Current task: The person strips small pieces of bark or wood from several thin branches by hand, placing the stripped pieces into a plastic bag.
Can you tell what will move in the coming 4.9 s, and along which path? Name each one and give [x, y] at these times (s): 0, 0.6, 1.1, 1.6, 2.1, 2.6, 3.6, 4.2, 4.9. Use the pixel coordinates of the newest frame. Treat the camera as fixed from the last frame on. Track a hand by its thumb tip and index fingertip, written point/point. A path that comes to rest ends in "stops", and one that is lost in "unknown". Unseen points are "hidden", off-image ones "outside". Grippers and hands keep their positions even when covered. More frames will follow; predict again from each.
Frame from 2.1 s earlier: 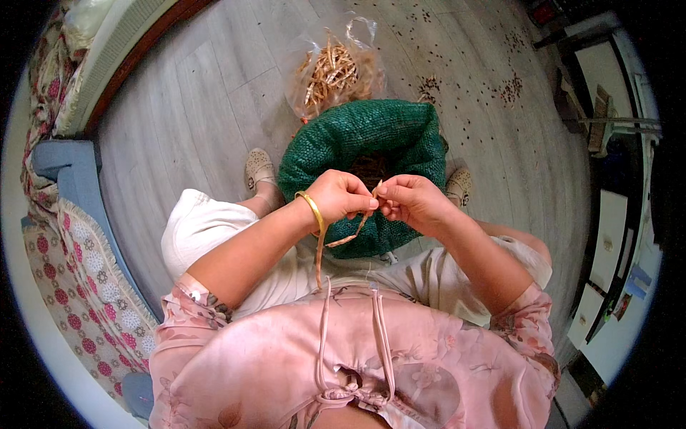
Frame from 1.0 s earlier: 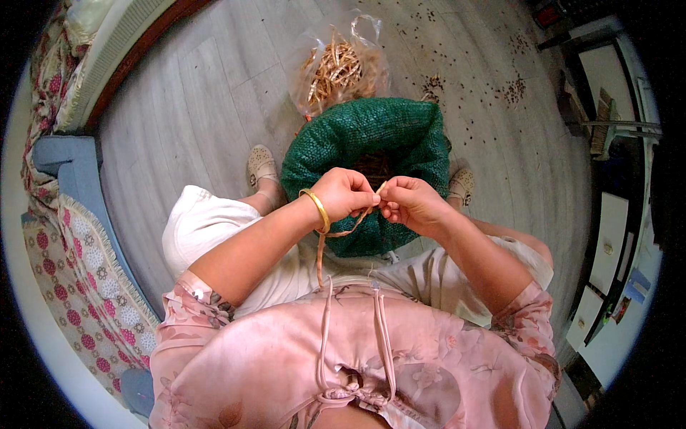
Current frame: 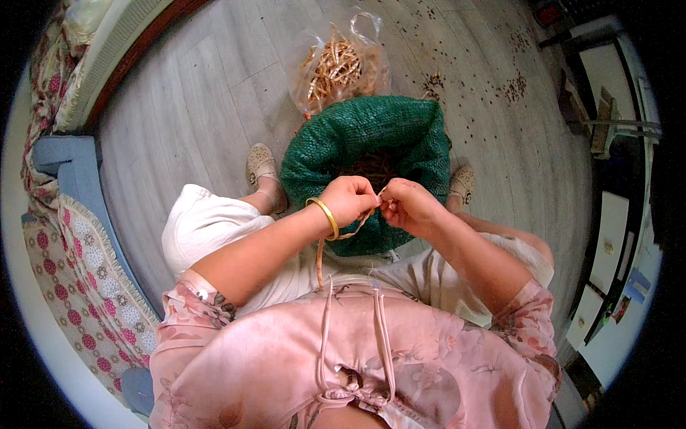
long bent dried pod: [362, 221] [369, 212] [372, 212] [370, 215] [367, 219] [364, 210] [367, 211] [368, 200] [364, 182]
left hand: [381, 203]/[375, 206] [372, 182]/[369, 185] [372, 182]/[367, 183] [373, 182]/[369, 185] [374, 178]/[368, 186] [368, 176]/[365, 185] [370, 190]/[369, 195] [366, 185]/[365, 190] [373, 187]/[371, 193]
right hand: [382, 194]/[388, 196] [385, 188]/[386, 192] [375, 191]/[376, 193] [371, 194]/[373, 198] [373, 192]/[377, 193] [381, 184]/[381, 186] [381, 190]/[379, 192] [368, 197]/[369, 201] [368, 199]/[368, 203]

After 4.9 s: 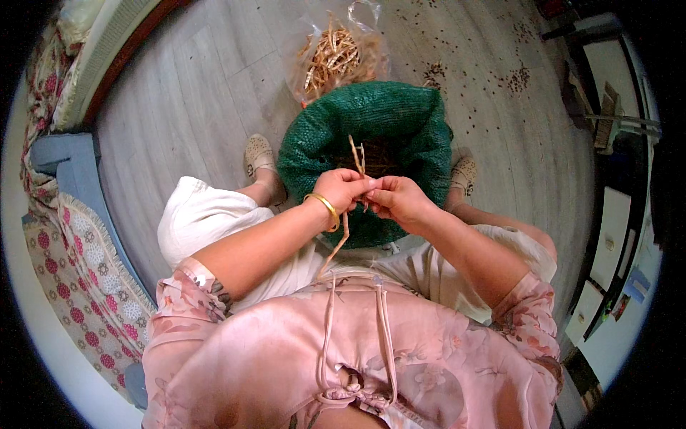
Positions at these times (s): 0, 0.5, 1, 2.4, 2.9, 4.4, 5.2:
long bent dried pod: [362, 174] [366, 171] [368, 170] [374, 170] [374, 166] [365, 171] [377, 180]
left hand: [372, 179]/[370, 185] [371, 179]/[369, 185] [374, 178]/[371, 185] [369, 191]/[362, 194] [365, 186]/[360, 188] [353, 140]/[361, 142] [378, 187]/[377, 189]
right hand: [367, 191]/[366, 195] [370, 189]/[368, 195] [372, 190]/[369, 195] [375, 190]/[377, 194] [379, 182]/[378, 184] [371, 190]/[370, 196] [381, 178]/[381, 181]

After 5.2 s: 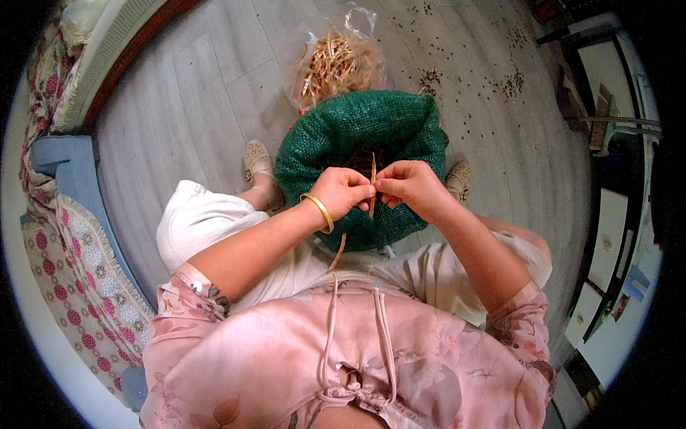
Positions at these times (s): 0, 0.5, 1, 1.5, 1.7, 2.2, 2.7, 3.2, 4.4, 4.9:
long bent dried pod: [373, 184] [375, 191] [374, 175] [389, 173] [395, 183] [384, 185] [381, 184] [387, 178] [388, 179] [393, 175]
short dried pod piece: [339, 253] [339, 253] [339, 253] [339, 253] [334, 262] [333, 262] [364, 213] [367, 201] [373, 208] [377, 206]
left hand: [375, 191]/[373, 193] [377, 193]/[374, 198] [366, 179]/[366, 181] [364, 208]/[353, 200] [353, 246]/[340, 233] [347, 233]/[347, 229] [356, 183]/[352, 183] [371, 182]/[368, 184] [375, 188]/[369, 193] [375, 185]/[373, 192]
right hand: [377, 182]/[377, 185] [377, 186]/[384, 188] [378, 173]/[379, 177] [388, 160]/[385, 165] [388, 165]/[385, 170] [376, 192]/[374, 192] [369, 198]/[368, 201] [370, 190]/[371, 193] [369, 191]/[378, 197] [375, 191]/[378, 193]

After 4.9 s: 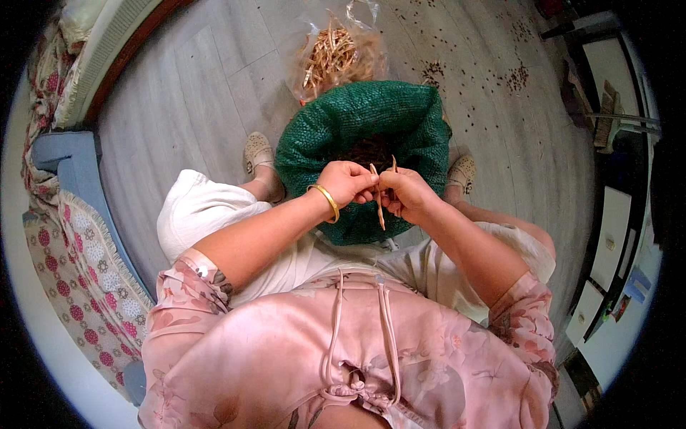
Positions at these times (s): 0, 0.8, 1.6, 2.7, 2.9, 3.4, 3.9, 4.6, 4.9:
short dried pod piece: [378, 197] [372, 188] [370, 178] [372, 167] [372, 162] [377, 159] [369, 163] [363, 160] [360, 157]
left hand: [376, 176]/[374, 184] [366, 169]/[363, 178] [373, 178]/[372, 182] [372, 183]/[370, 189] [372, 180]/[371, 187] [367, 166]/[369, 169] [370, 174]/[371, 175] [366, 167]/[364, 172] [365, 166]/[364, 171]
right hand: [377, 182]/[380, 185] [376, 171]/[379, 176] [372, 168]/[373, 172] [374, 172]/[375, 174] [372, 170]/[374, 171] [379, 166]/[379, 166] [372, 178]/[374, 180] [381, 172]/[384, 174] [378, 165]/[383, 170]

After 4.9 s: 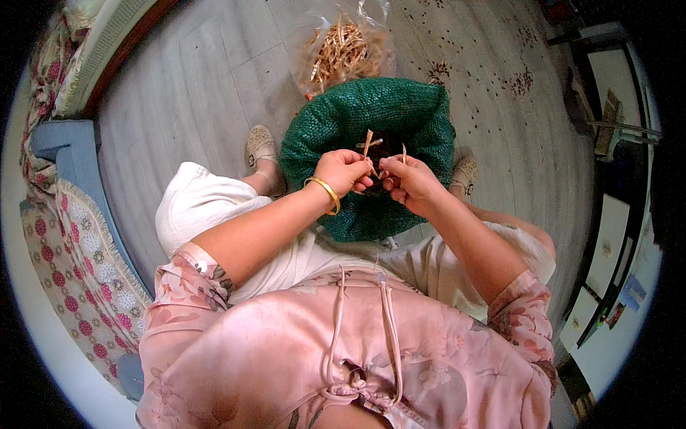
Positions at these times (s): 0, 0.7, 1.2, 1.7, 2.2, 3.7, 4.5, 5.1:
short dried pod piece: [367, 153] [373, 140] hidden hidden hidden hidden hidden hidden
left hand: [371, 163]/[369, 167] [382, 178]/[379, 176] [377, 168]/[373, 167] [351, 158]/[342, 141] [352, 148]/[341, 127] [388, 190]/[387, 199] [385, 182]/[385, 190] [382, 185]/[380, 186]
right hand: [383, 162]/[388, 167] [379, 152]/[378, 163] [349, 28]/[358, 34] [377, 150]/[371, 152] [380, 158]/[385, 154] [396, 165]/[393, 161] [393, 165]/[390, 166] [388, 178]/[388, 181]

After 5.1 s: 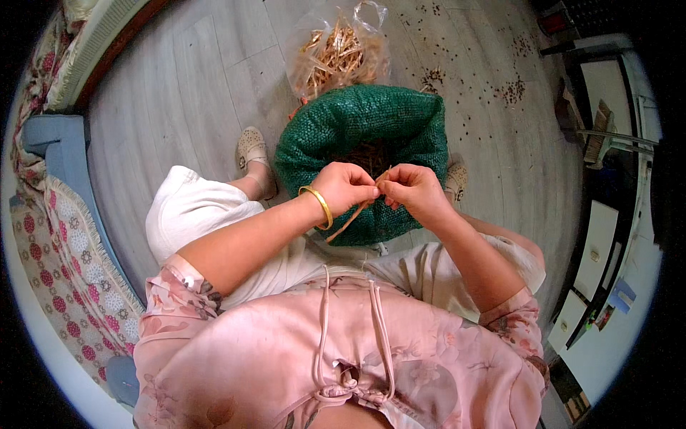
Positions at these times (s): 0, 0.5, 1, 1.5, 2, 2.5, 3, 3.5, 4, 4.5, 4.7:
slender tan dried pod: [360, 208] [356, 216] [358, 203] [364, 200] [370, 193] [370, 192] [368, 190] [368, 192] [368, 188] stops
left hand: [377, 191]/[374, 192] [374, 197]/[366, 198] [365, 178]/[362, 186] [361, 170]/[360, 177] [371, 187]/[366, 193] [371, 197]/[368, 201] [364, 187]/[363, 193] [366, 192]/[364, 198] [357, 181]/[357, 187] [360, 177]/[359, 184] [365, 187]/[366, 192]
right hand: [383, 184]/[383, 188] [379, 187]/[385, 191] [378, 179]/[376, 182] [364, 186]/[364, 189] [378, 176]/[378, 179] [372, 180]/[374, 186] [378, 177]/[379, 183] [368, 200]/[370, 202] [378, 181]/[379, 184] [367, 197]/[369, 199] [369, 194]/[371, 196]

